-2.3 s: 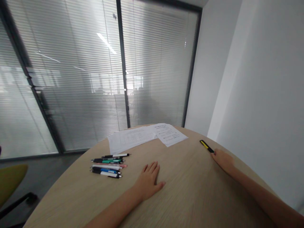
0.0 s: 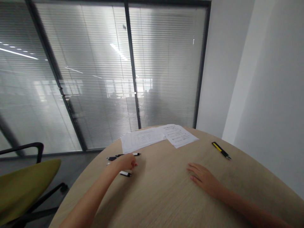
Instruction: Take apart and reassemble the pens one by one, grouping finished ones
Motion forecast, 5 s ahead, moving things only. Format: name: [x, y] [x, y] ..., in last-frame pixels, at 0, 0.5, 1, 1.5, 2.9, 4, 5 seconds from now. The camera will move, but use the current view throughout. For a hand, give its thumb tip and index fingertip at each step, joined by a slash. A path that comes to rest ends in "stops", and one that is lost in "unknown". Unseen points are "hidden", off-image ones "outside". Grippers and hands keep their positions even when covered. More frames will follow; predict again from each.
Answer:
blue pen (barrel): hidden [127, 162] [129, 151] [134, 151] [134, 154] [136, 156] [170, 171]
black rubber pen grip: hidden hidden [129, 161] [136, 161] [138, 163] [140, 164] [178, 179]
left hand: [133, 168]/[132, 172] [139, 150]/[137, 152] [129, 131]/[133, 132] [134, 134]/[137, 132] [129, 137]/[129, 146] [132, 139]/[130, 147] [168, 166]/[165, 163]
right hand: [191, 176]/[187, 170] [191, 177]/[187, 170] [191, 177]/[187, 170] [191, 177]/[187, 170] [191, 177]/[187, 171] [191, 177]/[187, 170] [184, 185]/[186, 193]

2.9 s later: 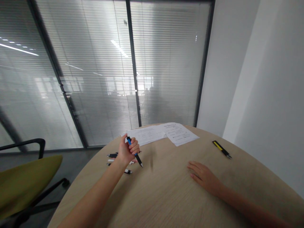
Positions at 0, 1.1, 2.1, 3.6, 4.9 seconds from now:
blue pen (barrel): [134, 151] [136, 153] [170, 168] [177, 166] [177, 167]
black rubber pen grip: [139, 160] [141, 161] [179, 176] [186, 166] [187, 168]
left hand: [130, 134]/[129, 143] [132, 137]/[131, 144] [168, 163]/[166, 161] [166, 162]/[165, 173] [167, 162]/[165, 173]
right hand: [191, 175]/[187, 168] [191, 175]/[187, 168] [184, 182]/[186, 191] [192, 169]/[190, 168] [193, 166]/[195, 174]

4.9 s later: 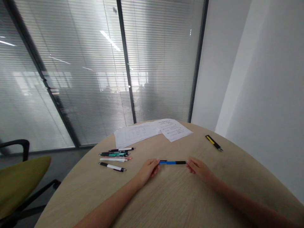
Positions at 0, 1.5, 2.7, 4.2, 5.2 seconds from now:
blue pen (barrel): [171, 163] [169, 160] [163, 157] [177, 178] [178, 178]
thin ink refill: hidden hidden [187, 152] [187, 153] [175, 167]
small metal pen tip cone: hidden [189, 158] [198, 149] hidden [202, 155]
black rubber pen grip: [181, 163] [178, 159] [172, 156] [189, 180] [189, 179]
left hand: [160, 158]/[159, 170] [158, 156]/[157, 167] [153, 154]/[151, 165] [165, 182]/[166, 179] [162, 170]/[163, 172]
right hand: [186, 161]/[188, 169] [186, 160]/[187, 159] [198, 151]/[197, 151] [198, 155]/[196, 157] [189, 165]/[188, 168]

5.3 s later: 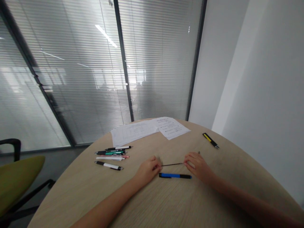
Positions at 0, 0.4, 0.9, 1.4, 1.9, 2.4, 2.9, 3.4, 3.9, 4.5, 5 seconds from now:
thin ink refill: [172, 165] [172, 162] [165, 157] [165, 159] [165, 159] [166, 159] [166, 160] [166, 160] [166, 160] [167, 161] [176, 150]
small metal pen tip cone: [199, 152] [199, 152] [199, 152] [199, 152] [199, 152] [191, 148] [184, 145] stops
small pen spring: hidden [183, 161] [191, 154] [191, 153] [191, 155] [191, 155] [191, 155] [191, 155] [178, 148] stops
left hand: [160, 168]/[160, 170] [159, 162]/[160, 168] [157, 157]/[158, 165] [157, 159]/[158, 166] [157, 158]/[158, 165] [157, 159]/[158, 165] [158, 160]/[159, 166] [158, 159]/[159, 165] [157, 159]/[159, 166] [158, 159]/[159, 167] [157, 158]/[158, 163]
right hand: [186, 163]/[185, 164] [187, 161]/[186, 163] [196, 153]/[195, 155] [194, 153]/[195, 155] [202, 149]/[199, 148] [190, 147]/[189, 147] [187, 145]/[184, 144] [195, 156]/[196, 158] [181, 149]/[181, 151] [177, 162]/[177, 164] [180, 153]/[181, 156]

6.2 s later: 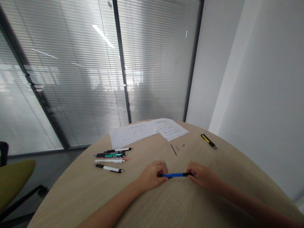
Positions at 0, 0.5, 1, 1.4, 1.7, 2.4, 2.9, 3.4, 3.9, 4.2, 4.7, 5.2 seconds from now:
blue pen (barrel): [174, 175] [169, 158] [159, 149] [159, 148] [159, 148] [154, 150] [150, 151] [150, 154] [148, 150] [145, 145] [148, 142] [165, 162]
black rubber pen grip: [188, 174] [193, 156] [174, 153] [169, 149] stops
left hand: [166, 180]/[166, 177] [163, 164]/[159, 164] [155, 155]/[152, 158] [155, 155]/[153, 157] [155, 155]/[153, 157] [151, 155]/[149, 158] [146, 154]/[145, 154] [145, 155]/[146, 155] [146, 148]/[147, 146] [143, 143]/[143, 141] [142, 138]/[142, 140] [160, 157]/[159, 157]
right hand: [191, 176]/[188, 176] [195, 158]/[195, 158] [176, 152]/[175, 153] [172, 148]/[167, 144] [170, 147]/[165, 144] [174, 149]/[169, 143] [177, 154]/[171, 149] [175, 155]/[169, 150] [173, 157]/[167, 151] [173, 157]/[166, 152] [173, 158]/[168, 150] [177, 160]/[174, 160]

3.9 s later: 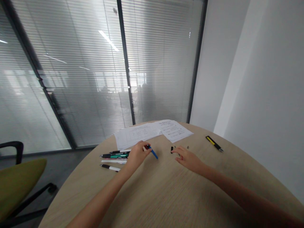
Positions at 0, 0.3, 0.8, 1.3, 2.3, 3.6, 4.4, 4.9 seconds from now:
blue pen (barrel): [152, 151] [149, 146] [153, 143] [170, 163] [155, 156] [169, 173] [173, 176] [156, 163]
small white plastic pen insert: hidden [156, 153] [156, 152] hidden hidden [190, 165] [189, 173] hidden
left hand: [151, 150]/[152, 147] [147, 145]/[148, 142] [147, 140]/[147, 141] [165, 159]/[163, 159] [157, 164]/[157, 166] [160, 179]/[164, 177] [162, 181]/[166, 178] [158, 171]/[158, 172]
right hand: [177, 158]/[171, 153] [177, 159]/[171, 153] [177, 160]/[172, 152] [181, 162]/[179, 162] [168, 162]/[164, 160] [190, 168]/[184, 163] [189, 178]/[182, 171] [188, 177]/[180, 171]

